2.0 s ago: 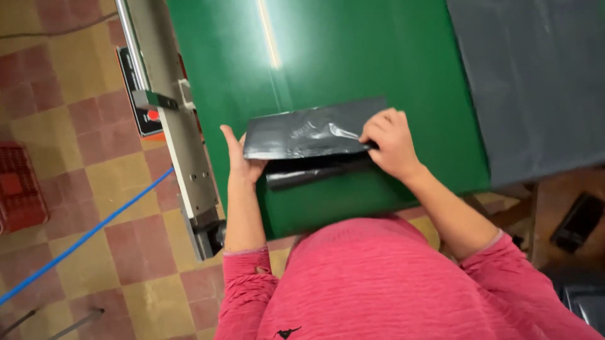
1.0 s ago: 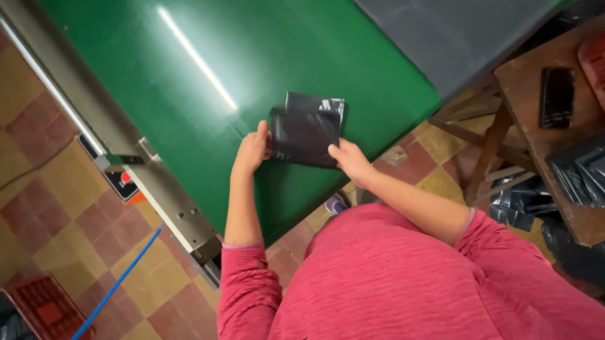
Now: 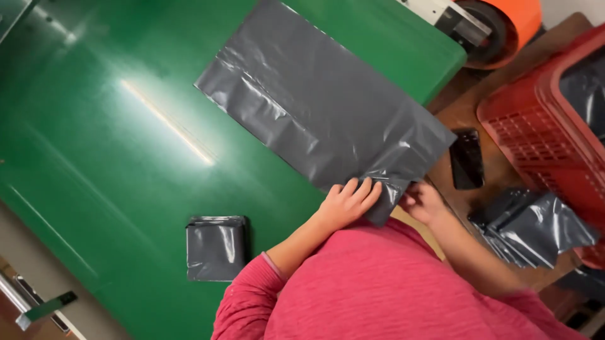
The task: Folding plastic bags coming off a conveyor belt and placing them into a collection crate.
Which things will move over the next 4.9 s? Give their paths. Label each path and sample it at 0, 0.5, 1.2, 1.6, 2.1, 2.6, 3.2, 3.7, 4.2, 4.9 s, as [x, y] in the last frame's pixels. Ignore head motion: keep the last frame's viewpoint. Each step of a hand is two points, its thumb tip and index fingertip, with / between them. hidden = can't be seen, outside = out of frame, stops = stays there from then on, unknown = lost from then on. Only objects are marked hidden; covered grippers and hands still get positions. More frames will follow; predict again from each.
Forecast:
dark gray plastic bag: [216, 248] [216, 248] [216, 248] [216, 248] [216, 248] [216, 248] [216, 266] [229, 256] [523, 202] hidden
dark gray plastic bag: [321, 109] [304, 67] [309, 85] [322, 89] [366, 108] [369, 139] [212, 260] [231, 252] [532, 202] [542, 191]
left hand: [363, 199]/[375, 184] [249, 74]/[244, 69] [242, 115]/[273, 99] [313, 144]/[286, 128] [336, 107]/[340, 129] [349, 142]/[335, 140] [193, 258]/[175, 264] [225, 238]/[213, 230] [285, 242]/[274, 231] [293, 280]/[280, 270]
right hand: [412, 185]/[403, 174] [328, 17]/outside [331, 46]/[324, 35] [364, 98]/[351, 87] [388, 135]/[387, 137] [384, 143]/[382, 131] [224, 257]/[219, 238] [229, 255]/[225, 225] [556, 219]/[573, 217] [573, 203]/[599, 205]

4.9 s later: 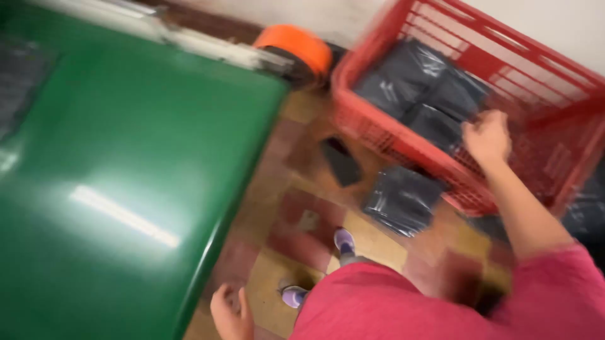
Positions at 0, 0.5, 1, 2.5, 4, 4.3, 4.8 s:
dark gray plastic bag: [21, 85] [21, 85] [115, 266] [114, 275] [163, 281] [183, 259] [177, 271]
left hand: [241, 287]/[225, 282] [181, 308]/[151, 309] [150, 310]/[134, 300] [33, 313]/[26, 316] outside [116, 302]/[139, 304] [169, 277]/[137, 281]
right hand: [462, 127]/[482, 121] [205, 289]/[188, 282] [225, 256]/[226, 254] [87, 200]/[99, 210] outside [183, 272]/[182, 272] [281, 248]/[281, 252]

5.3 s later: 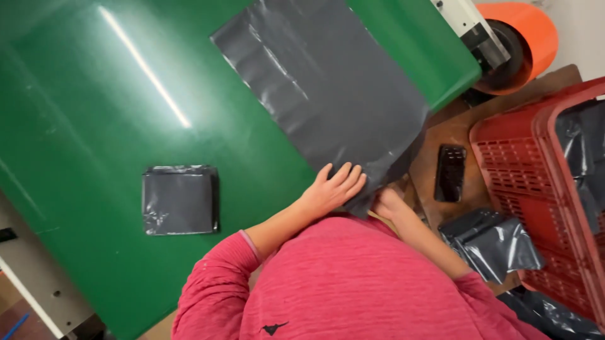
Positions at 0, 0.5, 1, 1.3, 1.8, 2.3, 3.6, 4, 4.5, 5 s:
dark gray plastic bag: [181, 200] [181, 200] [181, 200] [181, 200] [181, 200] [181, 200] [181, 200] [181, 200] [216, 180] [328, 229]
dark gray plastic bag: [326, 99] [331, 86] [297, 48] [288, 53] [307, 59] [344, 74] [355, 105] [172, 205] [186, 191] [391, 261]
left hand: [349, 193]/[363, 176] [319, 148]/[331, 135] [249, 61]/[243, 63] [238, 60]/[221, 62] [234, 93]/[259, 86] [318, 139]/[314, 140] [334, 98]/[324, 95] [162, 205]/[144, 205] [184, 180]/[168, 177] [334, 246]/[340, 234]
right hand: [370, 180]/[360, 177] [419, 162]/[415, 155] outside [284, 1]/outside [349, 68]/[344, 62] [348, 132]/[332, 116] [369, 124]/[371, 120] [215, 192]/[215, 174] [210, 194]/[213, 153] [369, 246]/[370, 221]

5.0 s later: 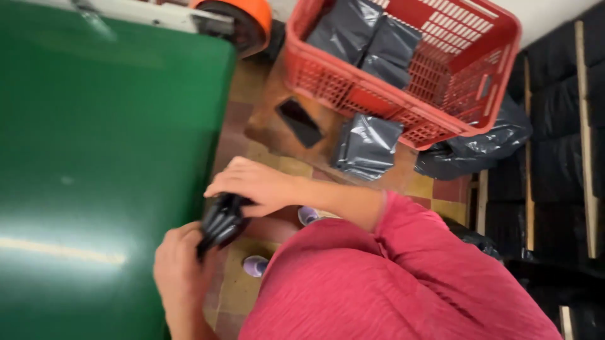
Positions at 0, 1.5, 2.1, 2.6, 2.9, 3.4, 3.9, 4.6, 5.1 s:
dark gray plastic bag: hidden outside outside outside outside [120, 281] [106, 320] [131, 336] [157, 273]
left hand: [212, 241]/[196, 231] [219, 339]/outside outside outside outside outside outside outside [93, 332]/[122, 338]
right hand: [239, 211]/[210, 194] [243, 302]/[201, 301] [214, 309]/[202, 322] [234, 309]/[218, 318] [65, 295]/[51, 299] [50, 276]/[15, 269] [80, 315]/[67, 323] outside [171, 285]/[164, 289]

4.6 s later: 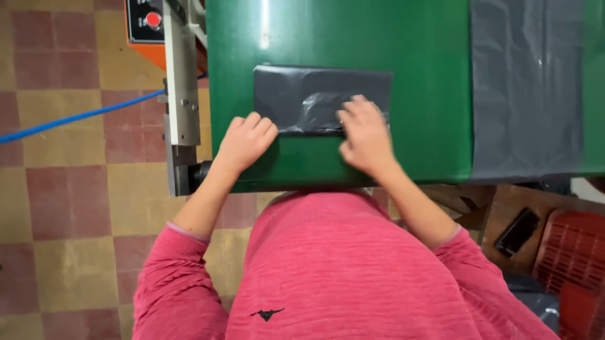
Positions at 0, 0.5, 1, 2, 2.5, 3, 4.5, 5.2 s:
dark gray plastic bag: [321, 101] [351, 107] [370, 123] [361, 158] [361, 158] [361, 158] [361, 158] [380, 152]
dark gray plastic bag: [526, 85] [526, 85] [526, 85] [567, 119] [528, 104] [532, 137] [487, 166] [381, 145]
left hand: [274, 136]/[273, 126] [328, 71]/[311, 93] [437, 170]/[444, 142] [581, 91]/[573, 81] [547, 74]/[531, 52] [494, 116]/[488, 109] [485, 178]/[471, 165] [381, 130]/[371, 118]
right hand: [346, 139]/[339, 116] [372, 126]/[364, 121] [471, 216]/[456, 213] outside [604, 44]/outside outside [511, 183]/[513, 158] [403, 156]/[429, 123]

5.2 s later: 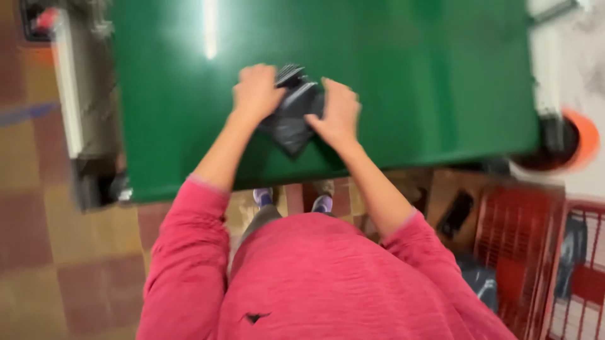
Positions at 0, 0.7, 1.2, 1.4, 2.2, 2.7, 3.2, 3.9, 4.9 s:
dark gray plastic bag: [291, 115] [521, 243] [488, 252] hidden hidden hidden hidden hidden hidden
dark gray plastic bag: [293, 109] [540, 247] [503, 257] [524, 251] hidden hidden hidden hidden hidden
dark gray plastic bag: hidden hidden hidden hidden [168, 34] [168, 34] [159, 44] [97, 56] [169, 50]
left hand: [287, 90]/[275, 77] [387, 162]/[389, 150] [420, 203]/[429, 196] [410, 206]/[417, 199] [239, 174]/[213, 138] [259, 118]/[234, 85] [233, 124]/[223, 109] [178, 174]/[172, 161] outside
right hand: [309, 115]/[329, 79] [552, 271]/[557, 271] [505, 274]/[505, 273] [538, 271]/[554, 276] unknown

